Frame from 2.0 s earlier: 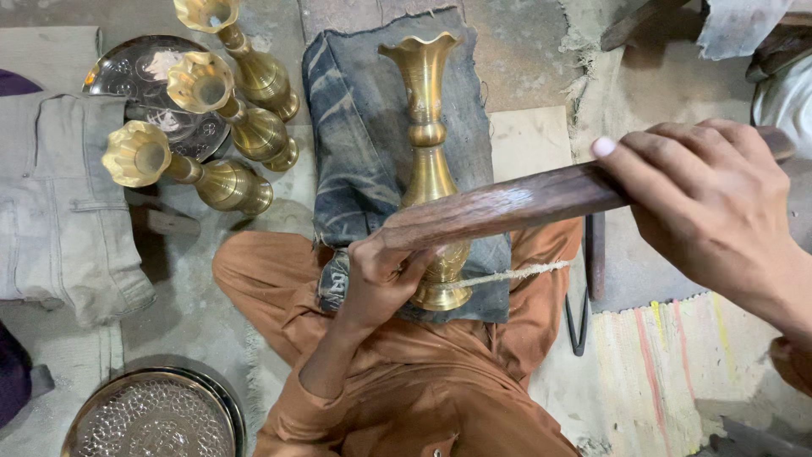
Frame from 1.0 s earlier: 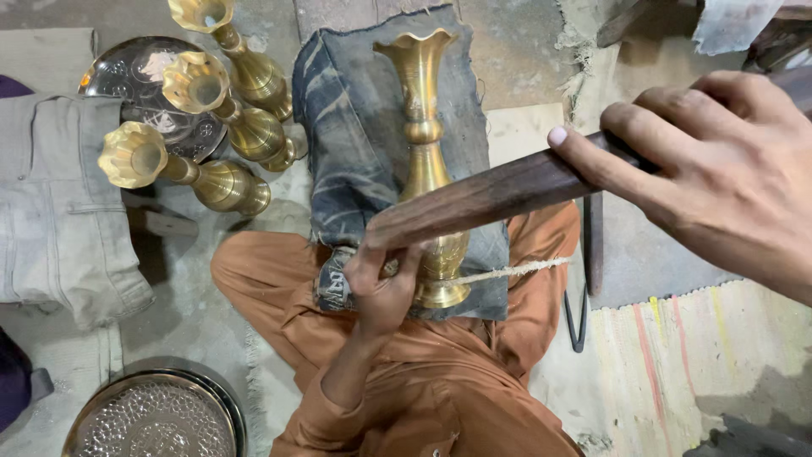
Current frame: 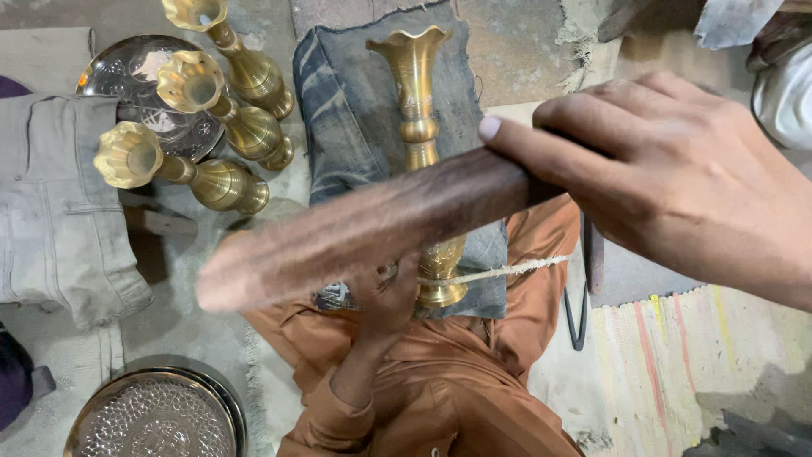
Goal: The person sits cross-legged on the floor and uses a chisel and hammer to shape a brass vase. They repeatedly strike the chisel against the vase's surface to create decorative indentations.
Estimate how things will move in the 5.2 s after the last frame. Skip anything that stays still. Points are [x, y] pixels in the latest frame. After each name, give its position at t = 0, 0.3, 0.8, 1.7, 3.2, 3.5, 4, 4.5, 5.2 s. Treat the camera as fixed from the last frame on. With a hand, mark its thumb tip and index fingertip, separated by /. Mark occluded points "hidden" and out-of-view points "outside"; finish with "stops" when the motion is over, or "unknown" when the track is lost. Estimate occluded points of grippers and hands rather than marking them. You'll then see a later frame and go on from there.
dark wooden mallet stick: [507, 178] [557, 160] [554, 151] [634, 194] [627, 226] [645, 200] [561, 170] [547, 157] [541, 177]
small metal chisel: [387, 270] hidden hidden [399, 225] [465, 241] [453, 240] hidden hidden hidden
left hand: [411, 254]/[403, 239] [418, 247]/[407, 237] [417, 247]/[400, 233] [431, 242]/[411, 197] [460, 259]/[475, 230] [448, 255]/[457, 223] [428, 250]/[418, 235] [423, 247]/[417, 232] [417, 260]/[416, 249]
right hand: [557, 186]/[470, 113] [613, 159]/[530, 123] [595, 150]/[502, 108] [703, 201]/[692, 145] [665, 229]/[679, 180] [643, 222]/[677, 160] [606, 176]/[548, 130] [623, 151]/[572, 89] [620, 168]/[565, 126]

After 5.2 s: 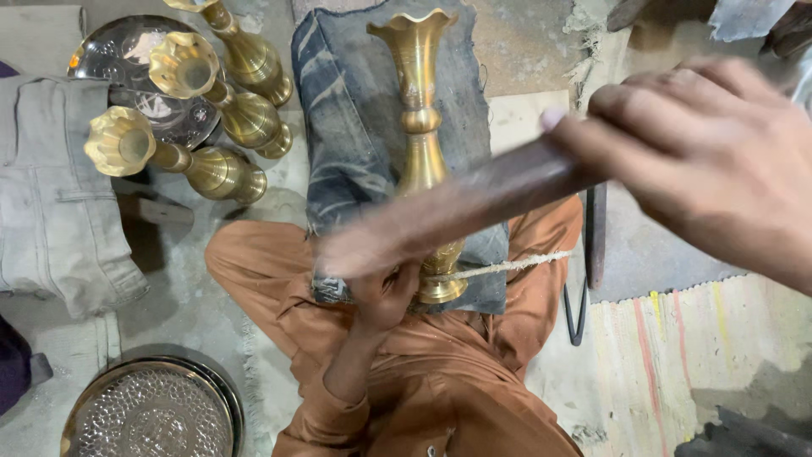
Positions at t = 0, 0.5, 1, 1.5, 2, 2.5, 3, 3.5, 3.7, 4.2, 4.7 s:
dark wooden mallet stick: [546, 171] [564, 179] [489, 171] [560, 151] [540, 174] [682, 130] [677, 149] [588, 201] [740, 153] [588, 206] [548, 242]
small metal chisel: hidden hidden [384, 268] [388, 270] [392, 272] [435, 233] [428, 231] [433, 236] [435, 238] [332, 152] [372, 117]
left hand: [417, 253]/[415, 241] [409, 243]/[387, 226] [407, 238]/[399, 232] [418, 243]/[407, 228] [424, 244]/[419, 232] [428, 245]/[434, 223] [439, 238]/[431, 214] [425, 253]/[438, 231] [430, 245]/[436, 223] [346, 150]/[352, 153] [415, 127]/[411, 115]
right hand: [628, 163]/[572, 119] [653, 171]/[571, 130] [590, 161]/[521, 79] [614, 150]/[530, 107] [626, 172]/[583, 105] [629, 180]/[657, 131] [666, 175]/[726, 112] [644, 179]/[616, 160] [644, 185]/[632, 144] [557, 263]/[570, 238] [521, 288]/[530, 264]

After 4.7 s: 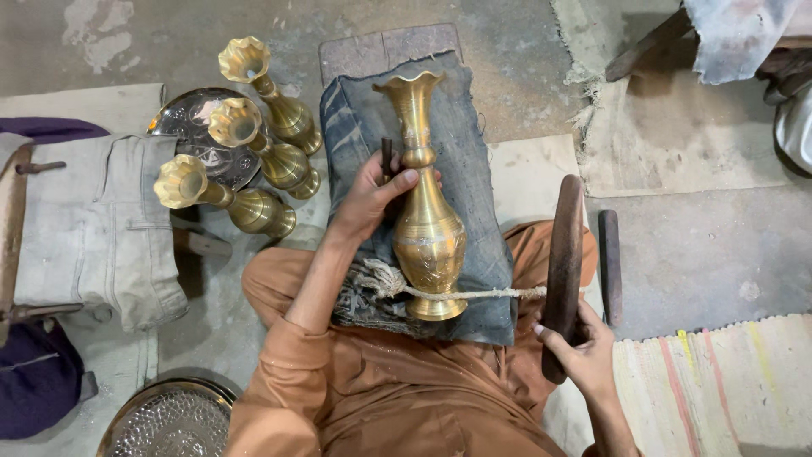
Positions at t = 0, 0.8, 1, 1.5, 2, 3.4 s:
dark wooden mallet stick: [563, 277] [554, 291] [560, 296] [585, 308] [558, 319] [561, 275]
small metal chisel: [387, 160] [369, 163] [436, 213] [487, 242] [490, 285] [474, 237]
brass vase with fluted rim: [424, 197] [430, 179] stops
left hand: [424, 167]/[422, 158] [393, 175]/[377, 166] [442, 236]/[450, 209] [486, 273]/[523, 231] [464, 277]/[507, 290] [460, 261]/[491, 231]
right hand: [538, 324]/[546, 299] [533, 335]/[538, 314] [540, 338]/[544, 314] [514, 346]/[538, 319] [512, 333]/[550, 307] [562, 294]/[599, 261]

